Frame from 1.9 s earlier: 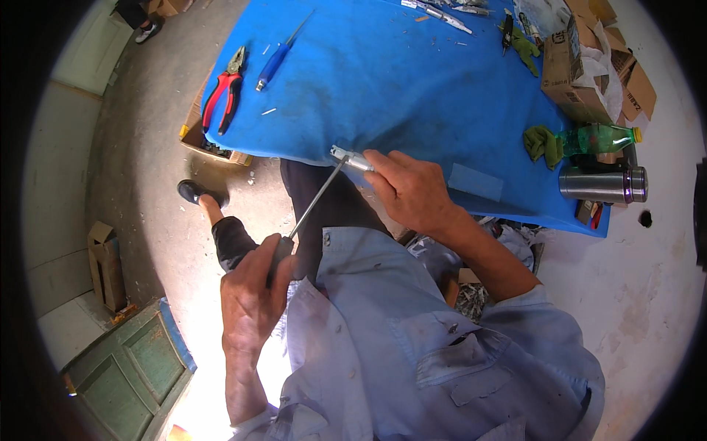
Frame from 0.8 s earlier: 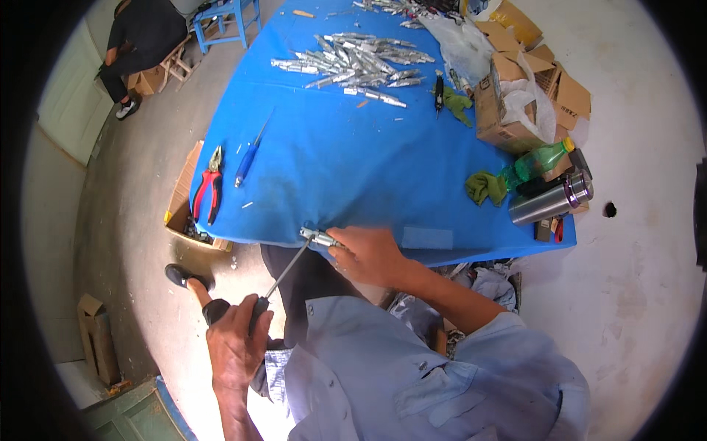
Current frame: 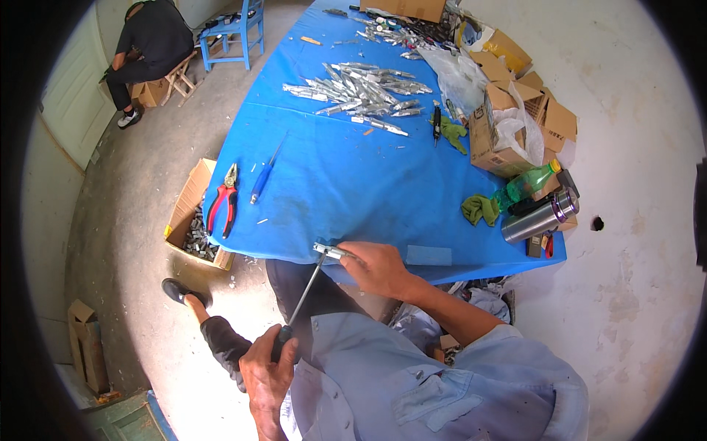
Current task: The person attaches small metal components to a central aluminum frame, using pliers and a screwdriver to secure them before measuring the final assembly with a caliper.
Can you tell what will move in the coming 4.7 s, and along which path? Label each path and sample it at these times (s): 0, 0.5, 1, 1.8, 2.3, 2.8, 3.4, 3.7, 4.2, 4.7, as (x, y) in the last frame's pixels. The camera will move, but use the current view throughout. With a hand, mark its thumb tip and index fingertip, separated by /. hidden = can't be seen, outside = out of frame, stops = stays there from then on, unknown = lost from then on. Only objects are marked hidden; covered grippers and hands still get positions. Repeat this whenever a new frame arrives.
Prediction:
long screwdriver with dark handle: (294, 316) (296, 321) (299, 319) (292, 312) (293, 301) (293, 307) (309, 324) (307, 326) (309, 324) (300, 320)
silver aluminum part assembly: (340, 255) (338, 256) (342, 254) (341, 255) (340, 254) (343, 255) (348, 267) stops
left hand: (292, 342)/(276, 330) (297, 344)/(280, 330) (299, 342)/(283, 328) (288, 337)/(278, 320) (285, 327)/(278, 308) (287, 333)/(278, 315) (304, 352)/(294, 333) (306, 352)/(294, 333) (308, 350)/(300, 335) (297, 346)/(289, 323)
right hand: (345, 260)/(341, 251) (343, 261)/(340, 247) (345, 262)/(343, 247) (346, 264)/(342, 248) (343, 264)/(346, 255) (347, 263)/(345, 249) (351, 270)/(348, 278) (345, 269)/(342, 281) (343, 270)/(355, 284) (346, 273)/(361, 281)

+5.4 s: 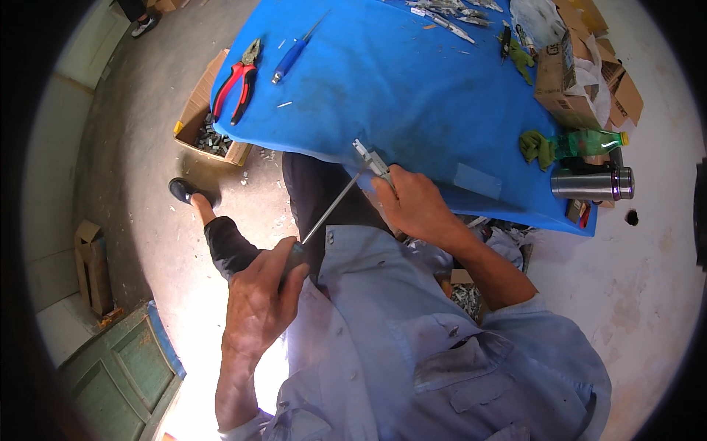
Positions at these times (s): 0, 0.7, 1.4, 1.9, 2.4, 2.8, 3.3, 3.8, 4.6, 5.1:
left hand: (300, 269)/(293, 239) (292, 259)/(288, 235) (299, 251)/(294, 245) stops

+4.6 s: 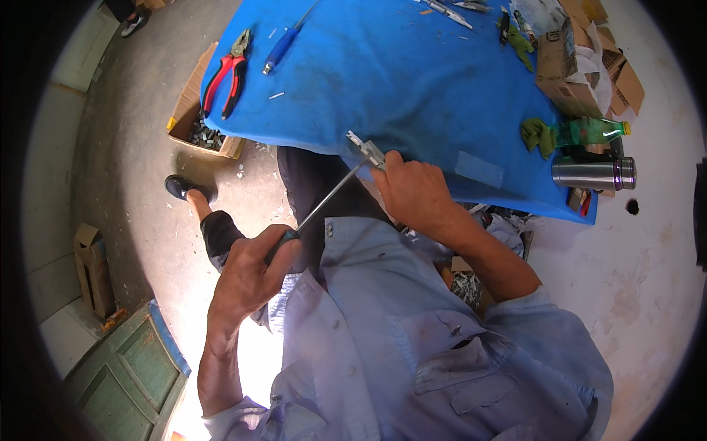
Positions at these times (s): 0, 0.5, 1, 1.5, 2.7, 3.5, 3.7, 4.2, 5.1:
long screwdriver with dark handle: (304, 224) (301, 223) (307, 227) (315, 226) (305, 81) (308, 79) (309, 77) (306, 79) (303, 79)
silver aluminum part assembly: (379, 159) (377, 158) (378, 160) (386, 160) (393, 64) (377, 81) (377, 81) (376, 81) (371, 81)
left hand: (294, 247)/(289, 243) (292, 247)/(283, 239) (298, 251)/(295, 250) (308, 252)/(300, 247) (306, 113)/(293, 98) stops
right hand: (373, 174)/(393, 175) (373, 173)/(393, 176) (372, 174)/(391, 177) (382, 173)/(400, 175) (401, 65)/(404, 54) (389, 83)/(392, 67) (388, 84)/(391, 66) (387, 84)/(393, 70) (382, 85)/(389, 72)

